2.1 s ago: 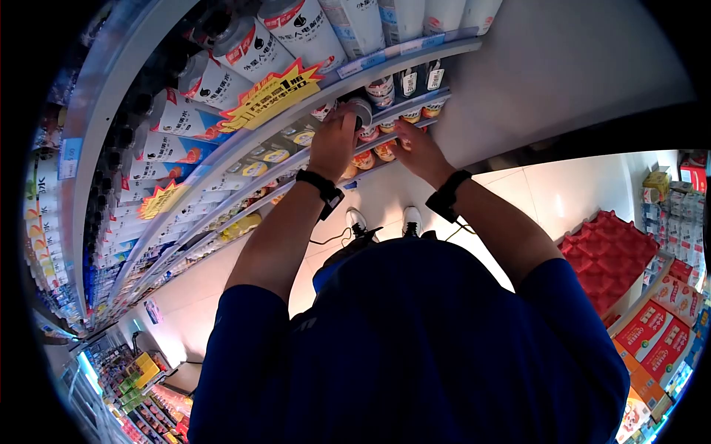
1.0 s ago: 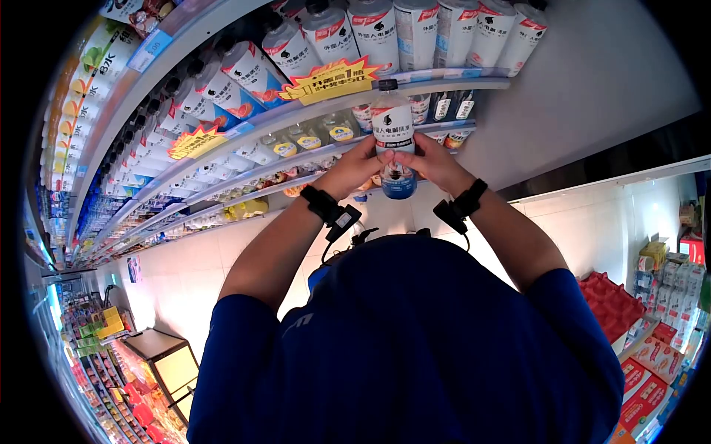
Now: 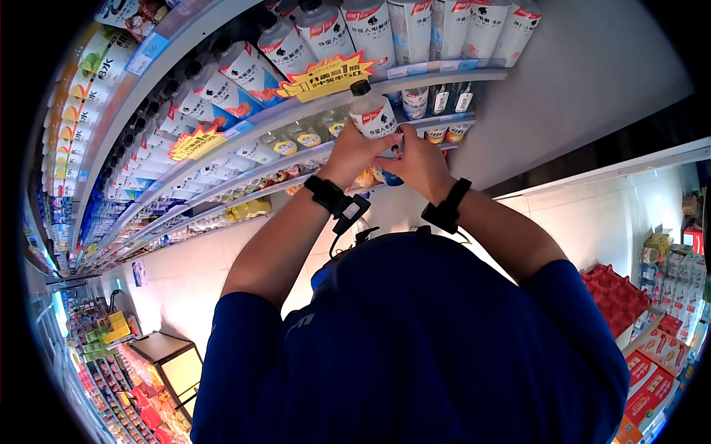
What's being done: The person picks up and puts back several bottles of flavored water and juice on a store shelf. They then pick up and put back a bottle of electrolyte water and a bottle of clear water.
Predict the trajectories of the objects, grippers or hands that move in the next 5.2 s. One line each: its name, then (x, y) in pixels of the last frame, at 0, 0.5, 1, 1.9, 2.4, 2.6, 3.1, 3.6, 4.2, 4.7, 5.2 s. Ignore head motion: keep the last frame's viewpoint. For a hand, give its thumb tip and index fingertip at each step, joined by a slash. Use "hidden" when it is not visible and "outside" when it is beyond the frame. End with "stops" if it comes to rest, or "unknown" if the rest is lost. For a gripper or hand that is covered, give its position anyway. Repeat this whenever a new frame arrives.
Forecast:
white-label electrolyte water bottle: (377, 129) (389, 131) (392, 119) (389, 106) stops
white-label electrolyte water bottle: (414, 102) (414, 102) (414, 102) (419, 105) (422, 106) (427, 115) (413, 121) (404, 114) (407, 131) (420, 125) (421, 109)
left hand: (396, 137)/(390, 117) (393, 152)/(392, 120) (403, 127)/(385, 95) (387, 111)/(377, 102) (410, 147)/(399, 109) (431, 138)/(419, 100) (422, 142)/(420, 116) (415, 113)/(401, 93) (413, 138)/(408, 107) (426, 138)/(425, 104) (428, 114)/(419, 92)
right hand: (379, 157)/(397, 127) (389, 154)/(396, 124) (399, 118)/(403, 99) (409, 87)/(417, 87) (417, 114)/(430, 104) (425, 104)/(438, 98) (418, 148)/(409, 122) (410, 150)/(425, 112) (407, 158)/(415, 124) (420, 134)/(433, 107) (422, 115)/(430, 97)

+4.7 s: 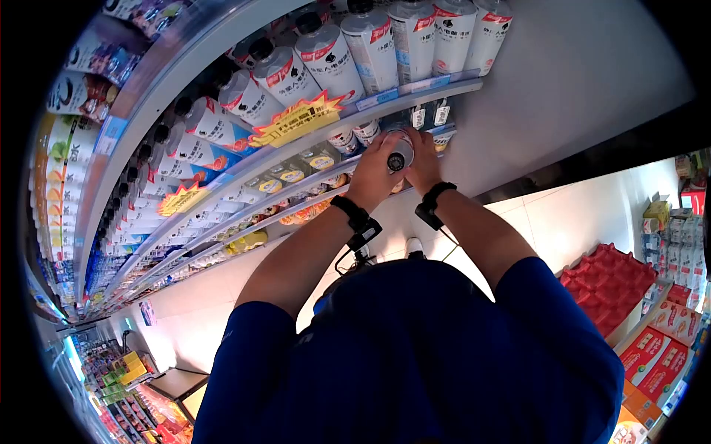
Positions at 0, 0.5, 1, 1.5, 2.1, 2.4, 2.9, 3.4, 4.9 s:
white-label electrolyte water bottle: (399, 152) (398, 132) (394, 123) stops
clear water bottle with black cap: (441, 112) (441, 112) (441, 112) (444, 110) (440, 119) (420, 155) (347, 188) (303, 213) (330, 167)
left hand: (406, 167)/(400, 132) (406, 138)/(393, 115) (393, 147)/(388, 119) (356, 181)/(358, 179) (380, 186)/(374, 168) (420, 189)/(413, 143) (364, 212)/(372, 174) (320, 232)/(331, 183) (352, 154)/(334, 122)
right hand: (400, 159)/(410, 129) (400, 137)/(405, 117) (381, 121)/(397, 111) (436, 115)/(449, 99) (432, 132)/(453, 107) (410, 176)/(425, 142) (375, 208)/(372, 179) (338, 230)/(334, 187) (354, 183)/(368, 136)

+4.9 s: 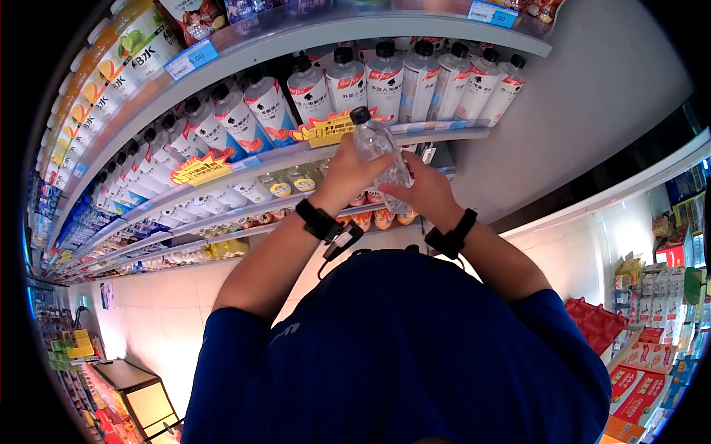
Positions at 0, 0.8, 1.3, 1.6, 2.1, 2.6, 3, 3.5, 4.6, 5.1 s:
clear water bottle with black cap: (382, 161) (422, 190) (463, 155) (456, 152) (454, 152) stops
clear water bottle with black cap: (428, 154) (428, 154) (428, 154) (428, 154) (428, 154) (428, 154) (426, 156) (430, 165) (412, 183) (414, 179)
left hand: (393, 160)/(379, 133) (413, 201)/(421, 177) (423, 216)/(424, 203) (376, 232)/(375, 226) (378, 209)/(382, 205) (376, 179)/(382, 177) (379, 189)/(384, 189) (421, 199)/(412, 162) (420, 195)/(410, 164) (415, 194)/(417, 168)
right hand: (385, 187)/(401, 153) (416, 208)/(423, 167) (455, 168)/(475, 150) (448, 158)/(466, 140) (446, 150)/(455, 139) (447, 163)/(461, 149) (423, 140)/(430, 132) (432, 169)/(439, 152) (407, 180)/(423, 155) (410, 180)/(411, 151)

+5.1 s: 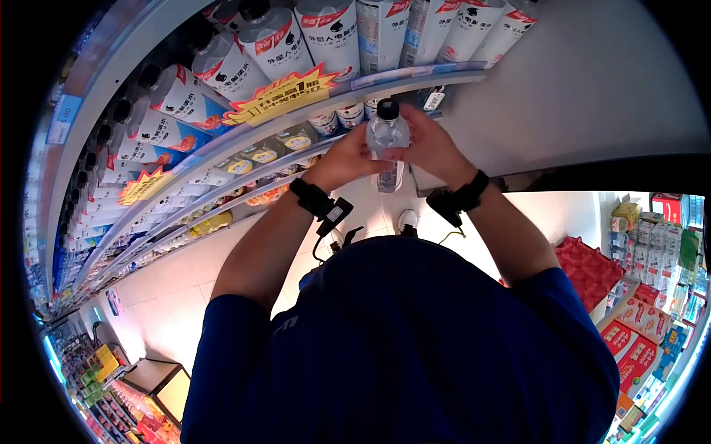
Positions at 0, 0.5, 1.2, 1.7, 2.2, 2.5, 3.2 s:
clear water bottle with black cap: (389, 144) (386, 137) (403, 135) (414, 116) (407, 103) (405, 102) (389, 105)
left hand: (392, 168)/(393, 129) (399, 161)/(386, 124) (401, 167)/(385, 131) (412, 119)/(410, 94) (369, 146)/(370, 139) (319, 151)/(324, 153) (219, 203)/(234, 204)
right hand: (383, 153)/(381, 110) (384, 147)/(396, 103) (400, 133)/(411, 110) (419, 140)/(411, 112) (404, 96)/(408, 79) (404, 84)/(402, 80) (412, 152)/(413, 140)

